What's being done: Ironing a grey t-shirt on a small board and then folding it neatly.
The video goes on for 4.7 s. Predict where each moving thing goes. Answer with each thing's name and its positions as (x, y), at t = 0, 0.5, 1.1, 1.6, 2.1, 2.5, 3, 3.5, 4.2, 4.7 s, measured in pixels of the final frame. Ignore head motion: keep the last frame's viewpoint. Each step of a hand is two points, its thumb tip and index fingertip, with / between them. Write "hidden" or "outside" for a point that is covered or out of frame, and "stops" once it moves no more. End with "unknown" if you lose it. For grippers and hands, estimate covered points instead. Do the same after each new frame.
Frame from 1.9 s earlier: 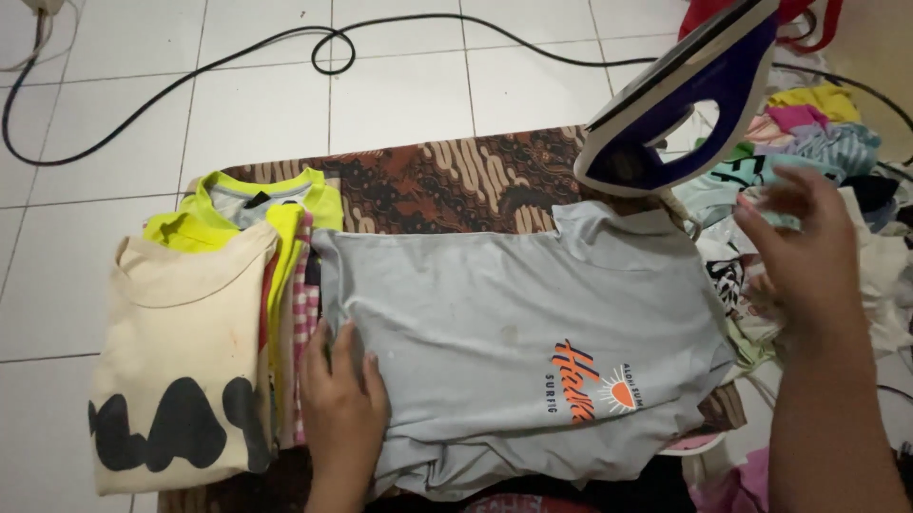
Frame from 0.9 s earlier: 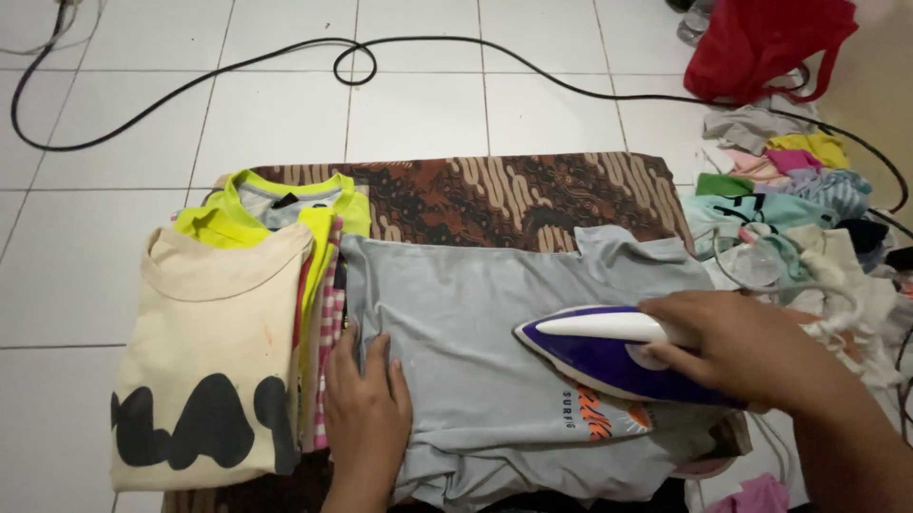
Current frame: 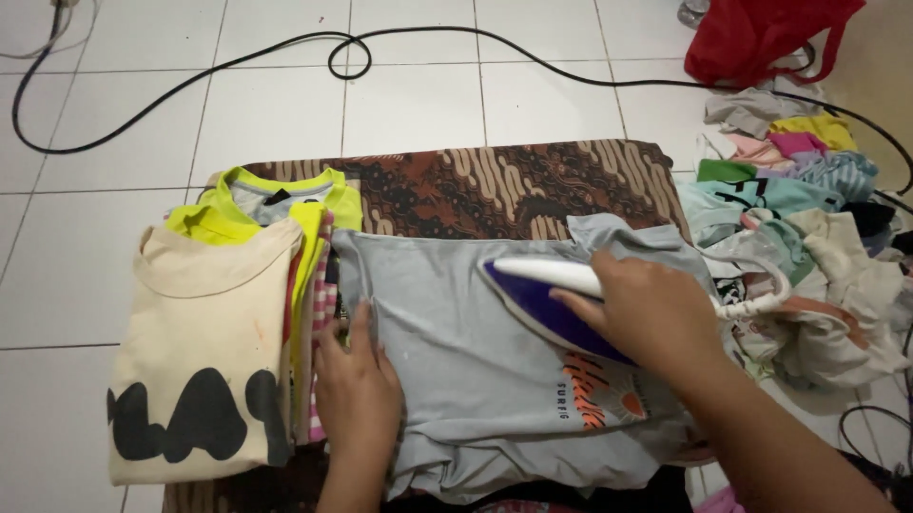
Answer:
purple and white iron: (578, 304) (552, 308) (533, 297) (529, 289) (529, 289) (528, 291) (527, 291) (510, 315) (507, 311) (494, 311)
left hand: (380, 353)/(364, 306) (387, 349)/(371, 319) (382, 351)/(358, 312) (380, 356)/(354, 312) (382, 356)/(353, 312) (383, 356)/(353, 312) (382, 354)/(353, 312) (382, 355)/(353, 312) (381, 355)/(353, 312) (368, 367)/(338, 312)
right hand: (561, 297)/(612, 284) (531, 308)/(565, 287) (508, 294)/(552, 270) (504, 277)/(555, 251) (504, 277)/(555, 258) (503, 280)/(554, 263) (502, 280)/(554, 258) (511, 353)/(530, 312) (494, 338)/(525, 303) (488, 332)/(514, 299)

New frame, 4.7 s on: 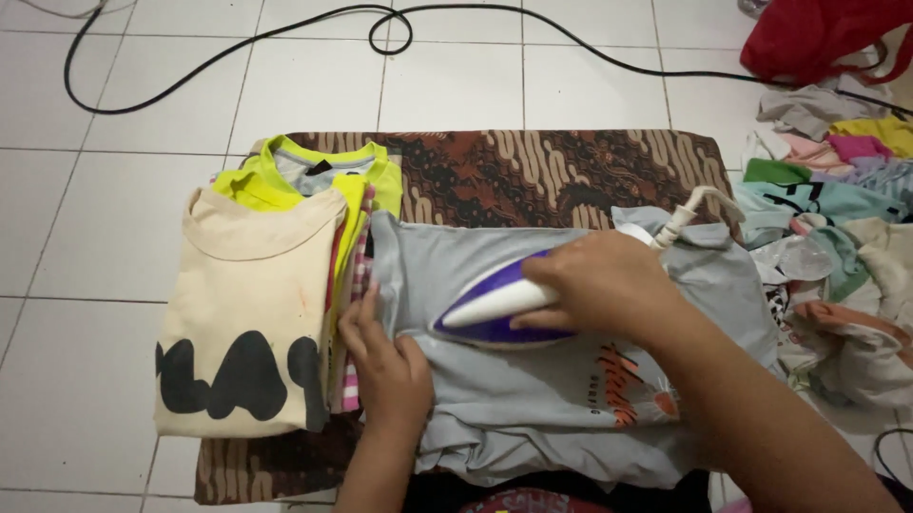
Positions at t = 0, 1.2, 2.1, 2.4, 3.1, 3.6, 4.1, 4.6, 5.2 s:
purple and white iron: (528, 296) (507, 276) (593, 158) (670, 69) (717, 83) (727, 96) (727, 116) stops
left hand: (398, 343)/(373, 286) (405, 345)/(383, 286) (415, 349)/(421, 298) (424, 354)/(433, 306) (424, 351)/(434, 303) (423, 349)/(435, 301) (423, 350)/(435, 302) (428, 346)/(428, 302) (433, 376)/(433, 351)
right hand: (521, 316)/(549, 286) (478, 273)/(526, 253) (625, 152)/(639, 145) (726, 86)/(709, 105) (719, 121)/(728, 122) (741, 122)/(742, 120) (735, 144)/(741, 148) (722, 249)/(756, 205) (643, 415)/(644, 355)

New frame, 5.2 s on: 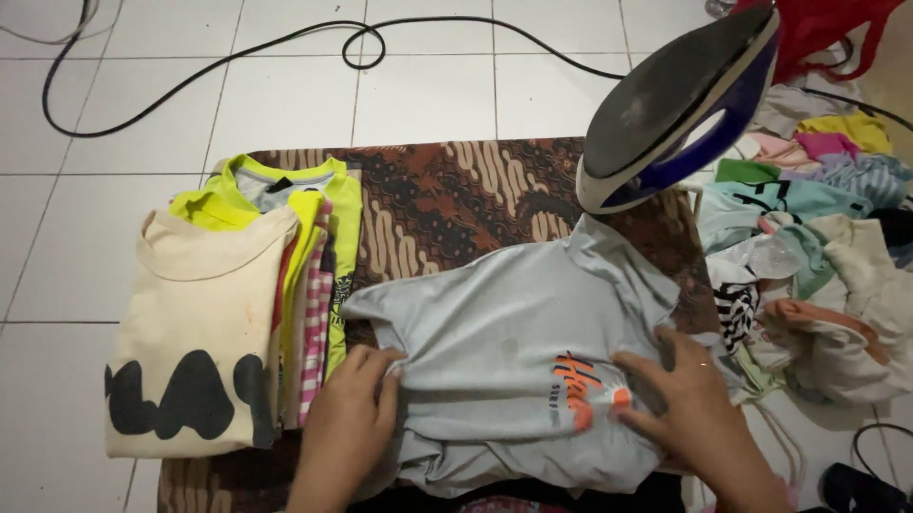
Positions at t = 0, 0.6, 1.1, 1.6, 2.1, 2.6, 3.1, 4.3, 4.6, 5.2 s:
grey t-shirt with orange print: (531, 363) (546, 412) (524, 281) (527, 268) (527, 319) (531, 299) (558, 380) (509, 323) (507, 320) (506, 296)
left hand: (401, 385)/(402, 359) (384, 439)/(395, 423) (398, 305)/(353, 252) (395, 332)/(391, 287) (377, 400)/(372, 368) (408, 371)/(410, 307) (353, 429)/(375, 381) (434, 395)/(420, 356) (438, 481)/(431, 441) (410, 414)/(391, 377)
right hand: (619, 417)/(619, 357) (689, 351)/(675, 342) (684, 249)/(697, 209) (617, 354)/(614, 339) (685, 384)/(679, 356) (673, 320)/(664, 270) (741, 399)/(707, 354) (714, 345)/(715, 307) (644, 484)/(642, 422) (702, 380)/(689, 354)

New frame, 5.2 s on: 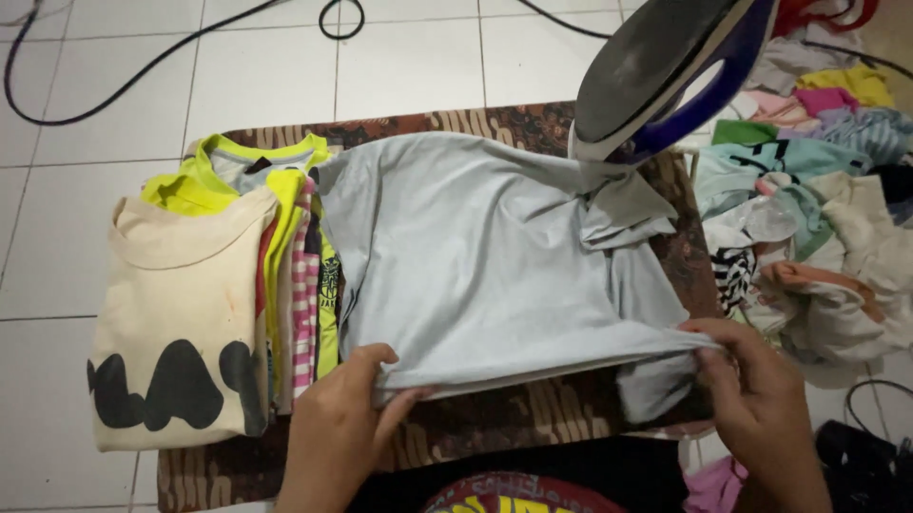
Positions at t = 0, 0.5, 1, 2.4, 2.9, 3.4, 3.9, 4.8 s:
grey t-shirt with orange print: (506, 278) (504, 291) (503, 299) (540, 242) (529, 255) (532, 251) (522, 243) (501, 250)
left hand: (408, 397)/(389, 360) (271, 419)/(281, 353) (247, 424)/(238, 413) (329, 226)/(327, 234) (393, 283)/(362, 293) (386, 282)/(357, 273) (272, 252)/(253, 246) (85, 262)/(105, 238)
right hand: (708, 364)/(695, 338) (684, 433)/(688, 359) (768, 400)/(771, 368) (768, 247)/(757, 233) (724, 312)/(719, 305) (739, 296)/(730, 279) (777, 267)/(779, 259) (894, 194)/(874, 185)

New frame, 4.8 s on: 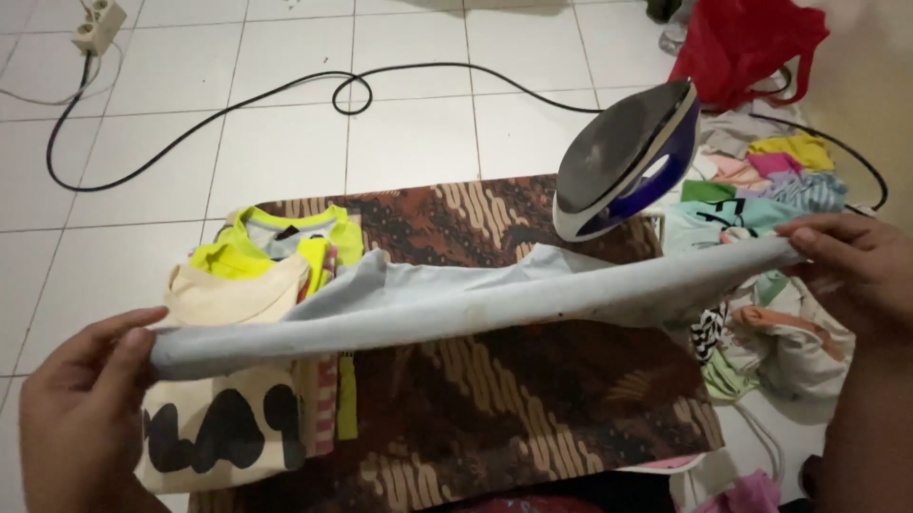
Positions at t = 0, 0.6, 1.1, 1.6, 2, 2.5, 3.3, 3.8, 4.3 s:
grey t-shirt with orange print: (485, 302) (480, 271) (511, 293) (526, 339) (518, 330) (510, 326) (511, 333) (517, 339) (533, 332)
left hand: (139, 338)/(152, 315) (177, 278)/(167, 268) (323, 426)/(325, 416) (353, 477)/(358, 472) (535, 360)/(534, 340) (572, 340)/(573, 313) (569, 350)/(578, 319) (458, 387)/(458, 352) (357, 410)/(361, 395)
right hand: (807, 234)/(792, 227) (769, 200)/(779, 188) (798, 283)/(796, 273) (739, 370)/(745, 345) (662, 277)/(669, 259) (654, 368)/(652, 356) (603, 411)/(603, 399) (733, 365)/(743, 356) (737, 368)/(743, 366)

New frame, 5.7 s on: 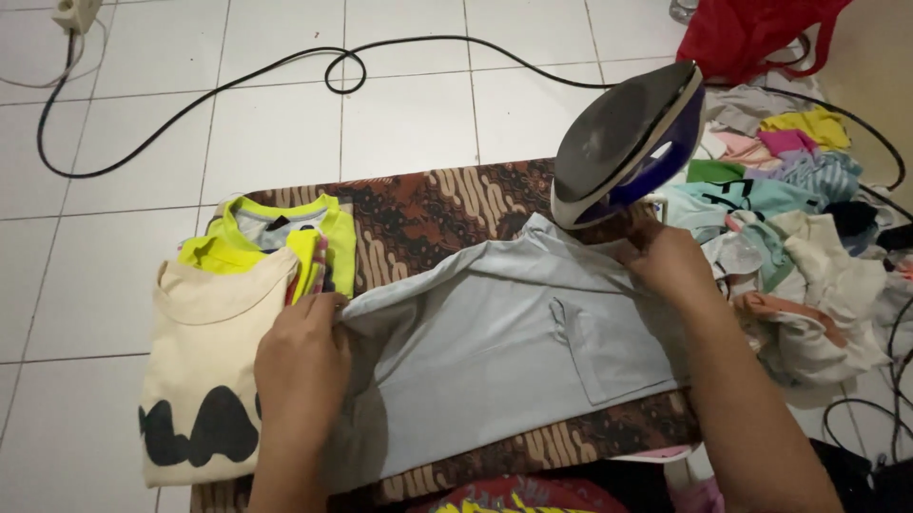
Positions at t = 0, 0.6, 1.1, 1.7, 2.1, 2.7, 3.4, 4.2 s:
grey t-shirt with orange print: (506, 349) (507, 335) (522, 357) (536, 357) (532, 350) (522, 351) (529, 351) (520, 352)
left hand: (335, 330)/(339, 303) (275, 289)/(278, 273) (309, 436)/(312, 427) (373, 369)/(372, 327) (337, 365)/(332, 348) (381, 422)/(385, 386) (400, 432)/(396, 411) (542, 356)/(542, 310)
right hand: (624, 258)/(638, 253) (679, 200)/(692, 188) (709, 320)/(718, 307) (670, 260)/(670, 235) (688, 235)/(688, 231) (675, 293)/(683, 290) (703, 306)/(710, 299) (672, 308)/(687, 315)

